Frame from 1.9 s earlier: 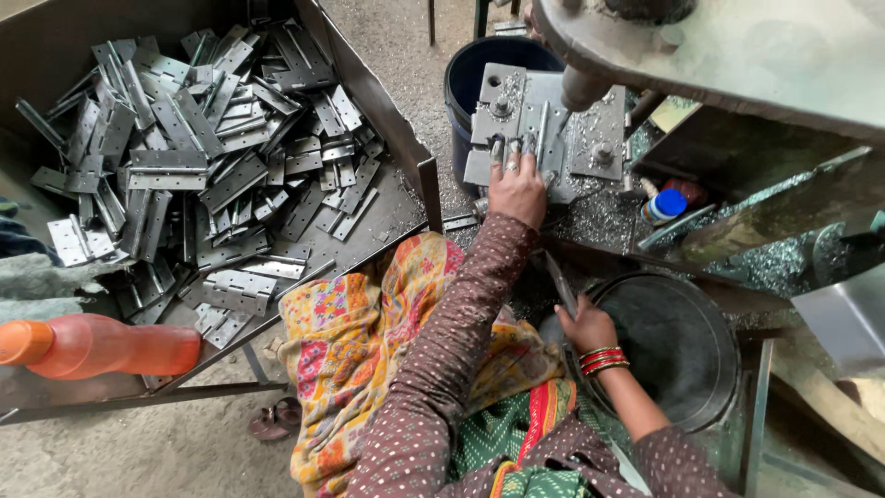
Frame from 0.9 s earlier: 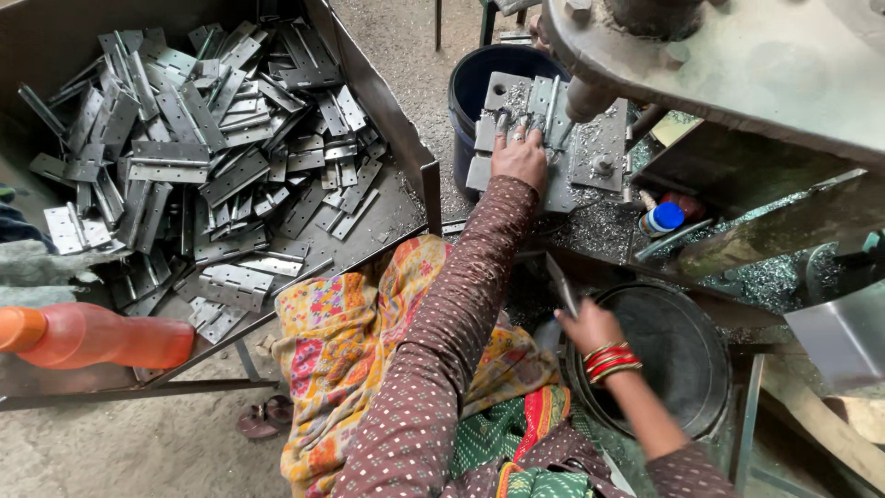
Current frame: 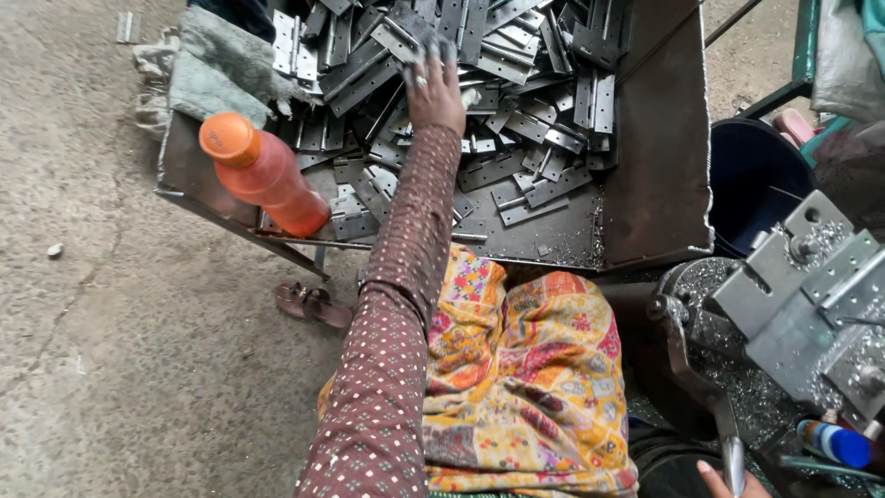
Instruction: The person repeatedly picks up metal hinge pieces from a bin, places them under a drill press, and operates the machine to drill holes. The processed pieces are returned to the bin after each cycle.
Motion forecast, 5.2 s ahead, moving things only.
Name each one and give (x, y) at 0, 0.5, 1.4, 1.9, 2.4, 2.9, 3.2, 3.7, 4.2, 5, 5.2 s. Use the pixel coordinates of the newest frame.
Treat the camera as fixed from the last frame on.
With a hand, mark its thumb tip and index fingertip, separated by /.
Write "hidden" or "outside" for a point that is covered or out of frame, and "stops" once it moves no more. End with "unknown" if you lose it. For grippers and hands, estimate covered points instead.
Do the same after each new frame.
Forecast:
steel butt hinge: (846, 281) (846, 281) (846, 281) (846, 281) (867, 268) (874, 268) (858, 244) hidden hidden hidden hidden
steel butt hinge: (407, 41) (424, 58) (842, 323) (785, 333) (800, 320) (804, 323) (794, 292) (818, 288) (837, 280) (796, 372) (820, 424)
metal drill press lever: (732, 450) (717, 437) (690, 412) (688, 411) (692, 415) (650, 409) (676, 407) stops
left hand: (475, 98)/(448, 31) (461, 132)/(469, 80) (734, 357)/(782, 348) (697, 345)/(738, 337) (726, 338)/(729, 320) (728, 340)/(732, 323) (736, 313)/(736, 297) (745, 310)/(746, 299) (752, 297)/(755, 290) (714, 375)/(733, 359) (750, 386)/(752, 382)

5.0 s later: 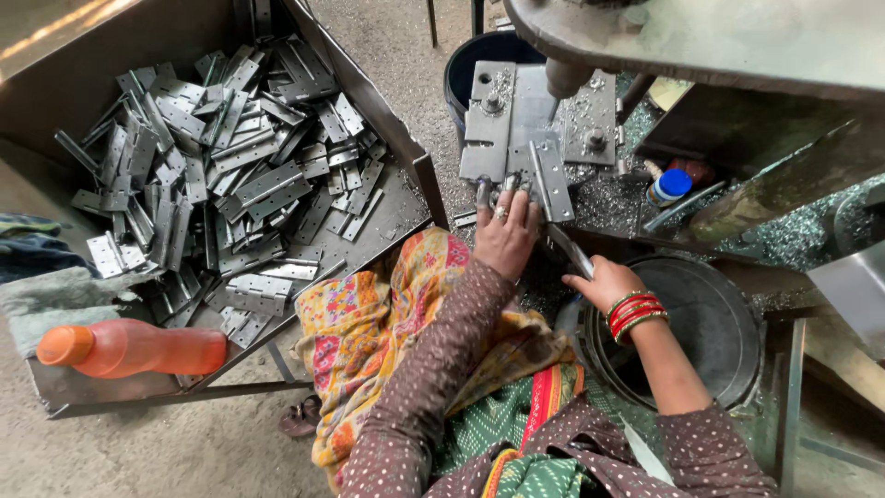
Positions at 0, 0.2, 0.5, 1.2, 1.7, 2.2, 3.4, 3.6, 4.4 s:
steel butt hinge: (541, 176) (556, 196) (507, 147) (536, 144) (535, 143) (534, 125) (538, 87) stops
steel butt hinge: (272, 191) (272, 191) (272, 191) (272, 191) (272, 191) (272, 191) (272, 191) (272, 191) (309, 208)
metal drill press lever: (571, 252) (570, 251) (571, 252) (575, 255) (575, 266) (570, 270) (584, 265) (597, 248) (595, 253)
left hand: (531, 217)/(532, 198) (537, 206)/(535, 203) (539, 162)/(537, 147) (541, 178)/(528, 167) (531, 178)/(527, 168) (529, 170)/(528, 162) (516, 178)/(514, 156) (414, 192)/(391, 175) (338, 219)/(340, 203)
right hand: (565, 278)/(594, 277) (564, 278)/(592, 277) (565, 278)/(591, 279) (570, 280)/(596, 280) (571, 291)/(594, 287) (566, 295)/(590, 292) (575, 294)/(596, 299) (594, 280)/(622, 288) (588, 282)/(610, 285)

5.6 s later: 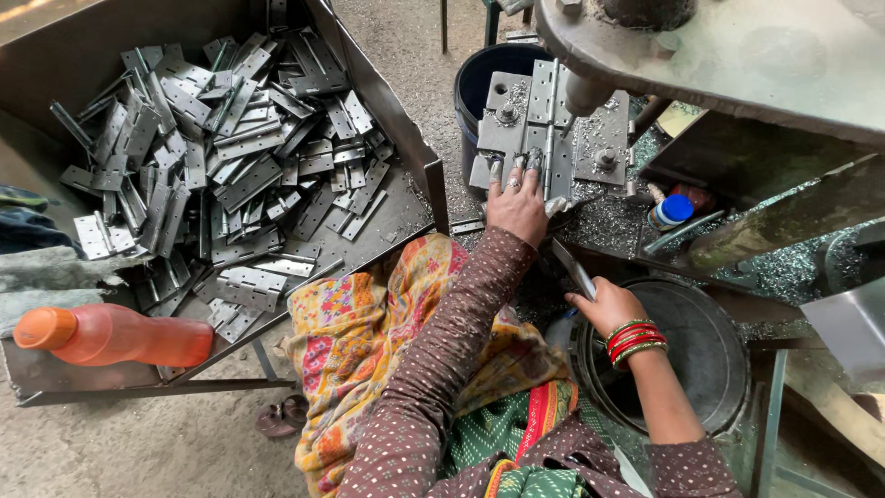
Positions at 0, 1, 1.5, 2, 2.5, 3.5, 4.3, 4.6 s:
steel butt hinge: (548, 159) (546, 139) (554, 124) (553, 118) (554, 106) (551, 211) (523, 157) (538, 174)
metal drill press lever: (574, 270) (570, 282) (569, 280) (566, 288) (573, 272) stops
left hand: (545, 199)/(535, 181) (535, 180)/(536, 171) (544, 168)/(545, 158) (542, 163)/(542, 159) (539, 151)/(538, 148) (558, 224)/(540, 212) (518, 171)/(511, 149) (549, 208)/(521, 185)

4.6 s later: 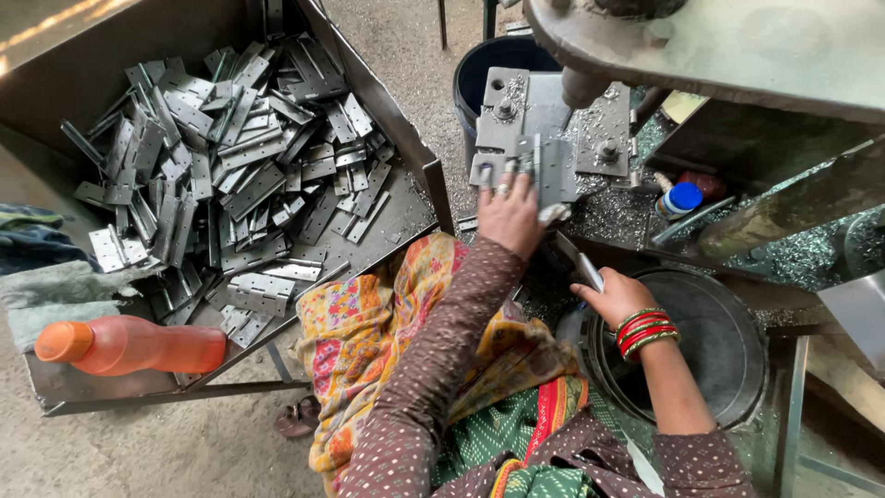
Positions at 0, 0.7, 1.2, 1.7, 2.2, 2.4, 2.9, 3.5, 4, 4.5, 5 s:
steel butt hinge: (539, 169) (548, 152) (548, 132) (554, 116) (553, 96) (551, 98) (551, 98) (551, 98) (551, 98) (551, 98) (551, 87)
steel butt hinge: (249, 151) (249, 151) (249, 151) (249, 151) (249, 151) (249, 151) (249, 151) (273, 184) (416, 144) (529, 167) (548, 157)
metal drill press lever: (579, 261) (578, 278) (576, 281) (575, 281) (574, 284) (583, 275) (630, 258) (637, 267) (589, 266) (577, 264) (579, 265)
left hand: (552, 203)/(523, 180) (541, 188)/(536, 177) (539, 174)/(536, 168) (545, 168)/(543, 160) (543, 157)/(540, 152) (504, 189)/(498, 168) (293, 183)/(259, 162) (307, 186)/(302, 168) (404, 182)/(405, 154) (547, 207)/(512, 173) (549, 193)/(536, 179)
right hand: (574, 287)/(600, 288) (569, 306)/(598, 301) (566, 307)/(590, 300) (565, 304)/(590, 299) (567, 306)/(590, 304) (575, 306)/(597, 304) (624, 292)/(645, 294) (629, 296)/(646, 298) (585, 292)/(610, 294) (575, 288)/(599, 290) (575, 295)/(600, 295)

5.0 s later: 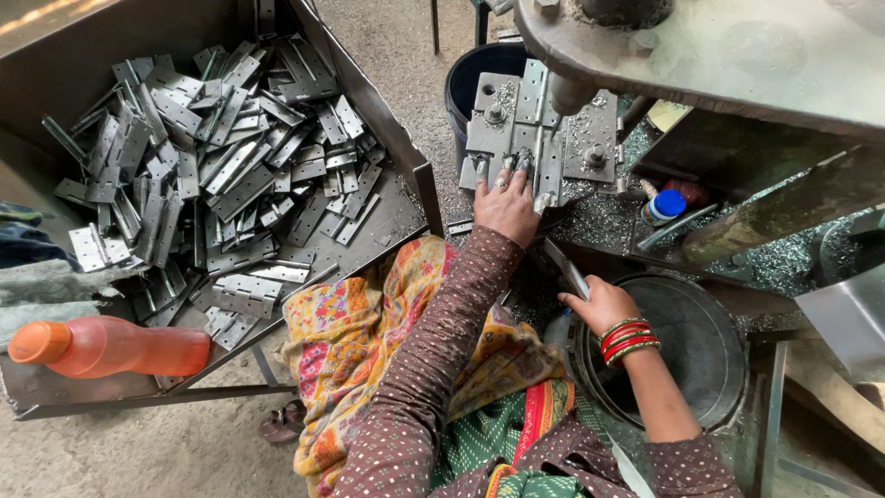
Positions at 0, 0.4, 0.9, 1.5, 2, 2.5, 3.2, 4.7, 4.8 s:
steel butt hinge: (536, 162) (535, 157) (536, 140) (541, 121) (541, 105) (544, 213) (509, 154) (541, 122) (541, 119)
left hand: (538, 197)/(525, 184) (526, 193)/(523, 181) (527, 179)/(524, 172) (529, 172)/(529, 159) (527, 151)/(526, 147) (538, 234)/(536, 224) (529, 188)/(496, 165) (539, 168)/(535, 156) (547, 167)/(536, 154)

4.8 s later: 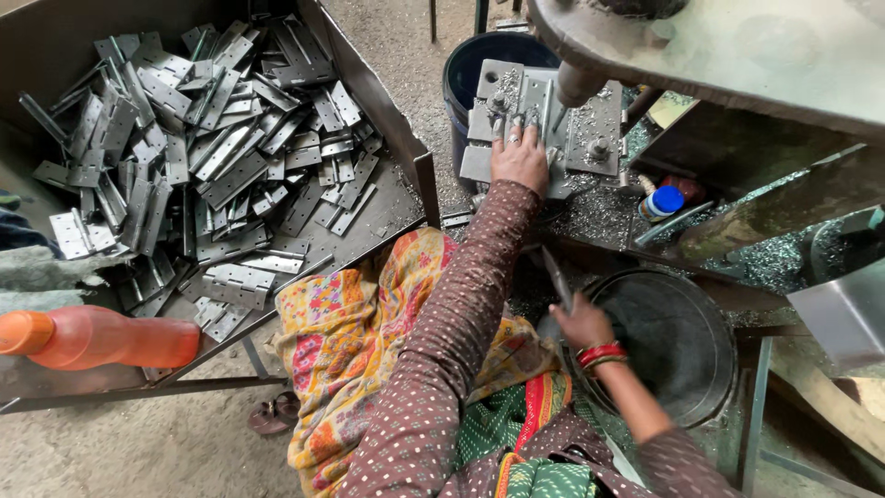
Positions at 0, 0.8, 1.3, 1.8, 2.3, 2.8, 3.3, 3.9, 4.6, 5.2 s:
steel butt hinge: (543, 111) (546, 95) (546, 95) (546, 95) (546, 95) (543, 88) (545, 75) hidden hidden hidden
steel butt hinge: hidden hidden (232, 160) (257, 167) (338, 183) (540, 160) (538, 147) (538, 132) (542, 116) (543, 101)
metal drill press lever: (557, 279) (566, 276) (609, 259) (619, 262) (582, 264) (566, 262) (558, 280) (560, 279) (565, 262) (562, 270)
left hand: (547, 160)/(536, 147) (518, 176)/(520, 156) (270, 173)/(233, 141) (279, 187)/(279, 174) (353, 202)/(357, 189) (541, 202)/(543, 182) (525, 195)/(520, 189) (527, 178)/(523, 173) (524, 188)/(518, 177) (537, 144)/(530, 143)
right hand: (552, 301)/(575, 302) (555, 301)/(578, 297) (599, 289)/(615, 290) (614, 293)/(633, 300) (574, 289)/(601, 293) (562, 288)/(587, 289) (550, 302)/(571, 300) (549, 303)/(573, 300) (559, 296)/(587, 296) (556, 300)/(582, 302)

